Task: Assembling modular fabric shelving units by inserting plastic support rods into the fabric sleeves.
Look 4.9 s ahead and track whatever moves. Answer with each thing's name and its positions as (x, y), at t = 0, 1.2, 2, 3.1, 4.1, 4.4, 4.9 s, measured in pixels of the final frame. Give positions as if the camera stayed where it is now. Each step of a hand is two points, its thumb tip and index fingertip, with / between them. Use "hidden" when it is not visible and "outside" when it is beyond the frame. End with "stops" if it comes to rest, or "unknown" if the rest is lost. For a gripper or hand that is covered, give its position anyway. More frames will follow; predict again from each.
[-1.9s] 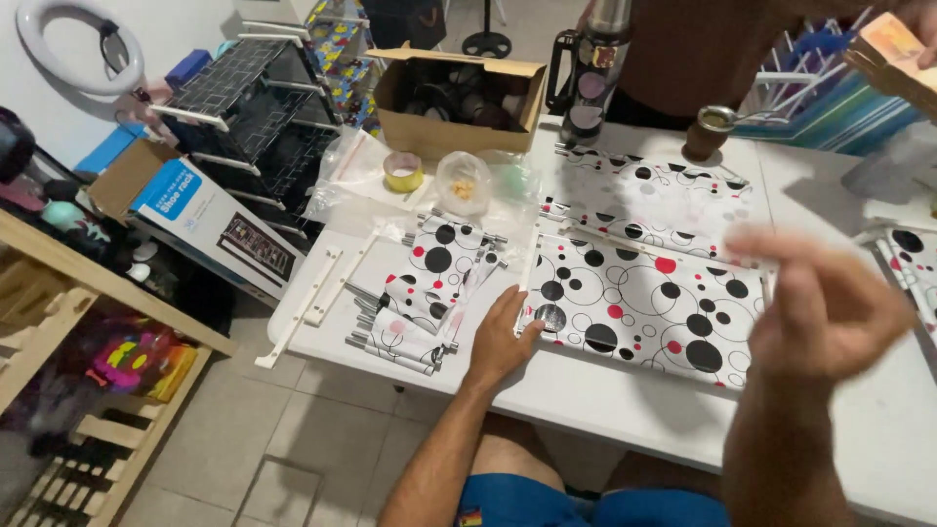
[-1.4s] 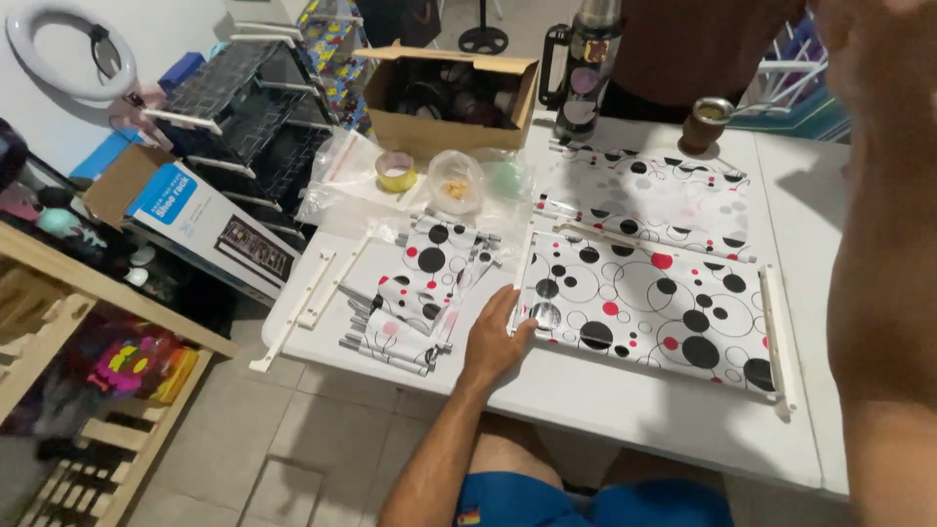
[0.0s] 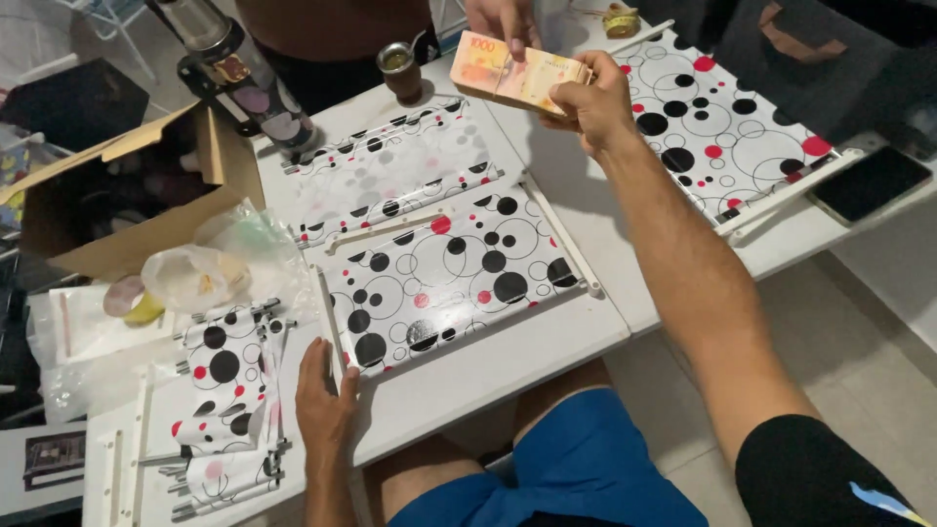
stack of banknotes: (520, 76) (858, 125) (882, 27) hidden hidden hidden hidden
left hand: (352, 371)/(322, 342) (780, 172)/(793, 144) (888, 33)/(874, 46) (375, 396)/(340, 356) (381, 367)/(350, 345) stops
right hand: (554, 99)/(568, 70) (884, 144)/(879, 103) outside (619, 242)/(626, 229) (570, 250)/(571, 241) stops

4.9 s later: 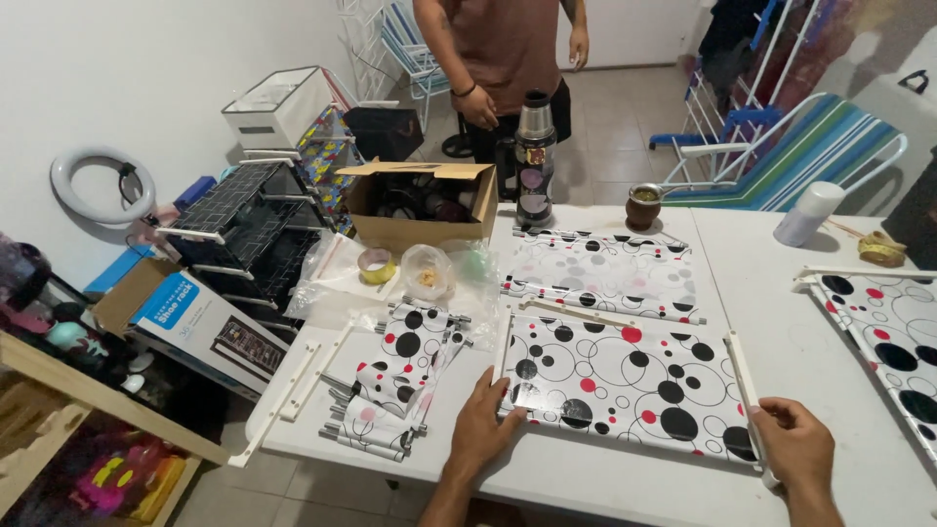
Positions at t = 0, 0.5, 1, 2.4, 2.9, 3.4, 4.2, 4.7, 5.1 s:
polka-dot fabric shelf with white end brackets: (627, 382) (624, 370) (631, 389) (641, 409) (642, 455) (591, 484) outside (872, 312) (872, 312)
left hand: (523, 408)/(506, 377) (518, 404)/(503, 365) (444, 338)/(446, 302) (446, 367)/(485, 369) (459, 417)/(498, 409) (417, 486)/(466, 483) (500, 455)/(501, 439) (505, 455)/(505, 441) (514, 438)/(516, 427)
right hand: (754, 411)/(757, 408) (750, 394)/(764, 376) (818, 346)/(800, 341) (785, 418)/(765, 384) (801, 468)/(741, 428) outside outside (835, 369)/(835, 340) (616, 364)/(634, 373)

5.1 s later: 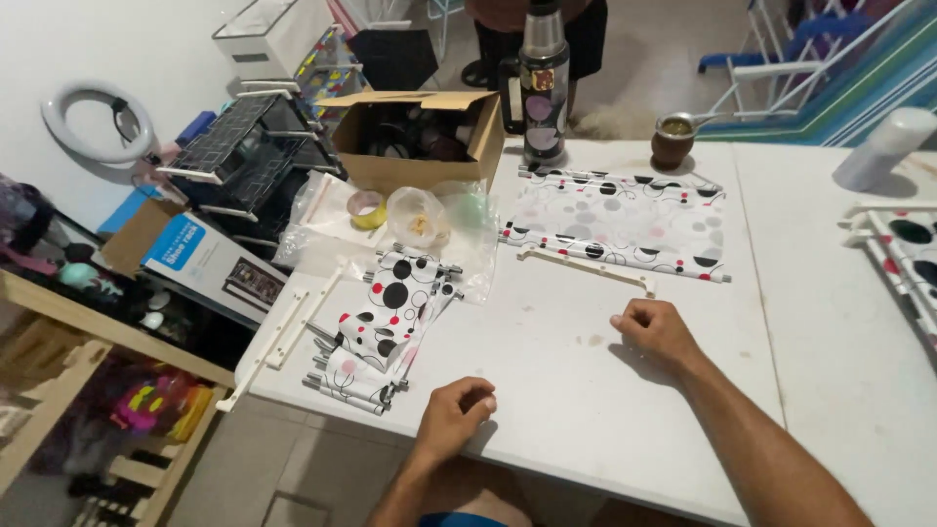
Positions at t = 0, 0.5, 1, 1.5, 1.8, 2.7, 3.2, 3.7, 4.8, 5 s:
mate gourd with metal straw: (672, 142) (672, 142) (674, 146) (681, 125) (674, 130) (573, 491) outside outside outside outside
left hand: (492, 403)/(497, 392) (656, 211)/(653, 185) (695, 150)/(667, 100) (695, 131)/(684, 67) (688, 149)/(689, 43) outside/(599, 365) outside/(623, 428) outside/(628, 441) outside/(724, 439) outside/(714, 450)
right hand: (615, 329)/(633, 341) (599, 339)/(621, 352) (588, 351)/(611, 361) (597, 352)/(616, 358) (603, 341)/(626, 352) (614, 320)/(628, 337) stops

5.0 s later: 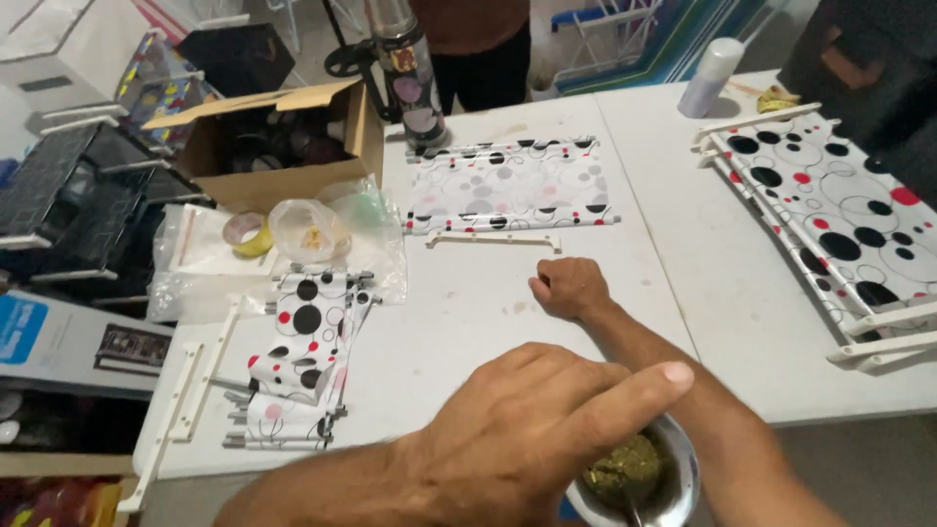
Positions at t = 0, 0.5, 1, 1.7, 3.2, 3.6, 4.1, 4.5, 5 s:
mate gourd with metal straw: (630, 473) (589, 496) (576, 464) (505, 368) (494, 376) (495, 369) (506, 358) (530, 292) (490, 106)
left hand: outside/(666, 371) outside/(643, 372) (593, 517)/(590, 345) (513, 403)/(501, 310) (503, 410)/(497, 351) (504, 405)/(493, 339) (506, 397)/(488, 310) (475, 264)/(471, 252) (489, 276)/(486, 272)
right hand: (537, 281)/(553, 289) (538, 279)/(554, 290) (538, 277)/(554, 288) (543, 273)/(560, 287) (335, 146)/outside (533, 276)/(487, 227) (502, 402)/(498, 305) (520, 321)/(526, 229) (482, 119)/(496, 60)

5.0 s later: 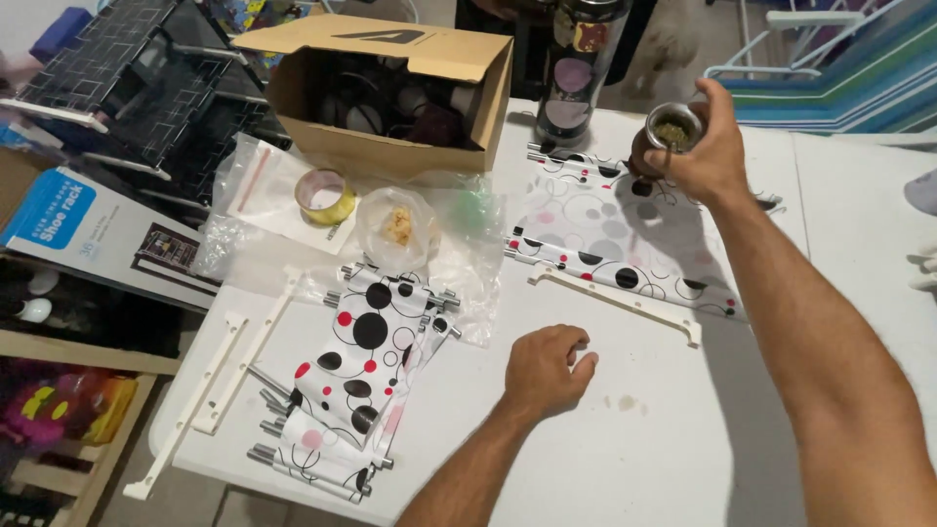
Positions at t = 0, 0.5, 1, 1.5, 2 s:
mate gourd with metal straw: (666, 141) (619, 118) (615, 132) stops
left hand: (590, 357)/(585, 347) (590, 360)/(585, 348) (587, 356)/(589, 342) (568, 519)/(607, 488) outside
right hand: (648, 154)/(701, 81) (609, 131)/(645, 65) (689, 388)/(697, 354) (684, 509)/(688, 489) (664, 476)/(668, 448)

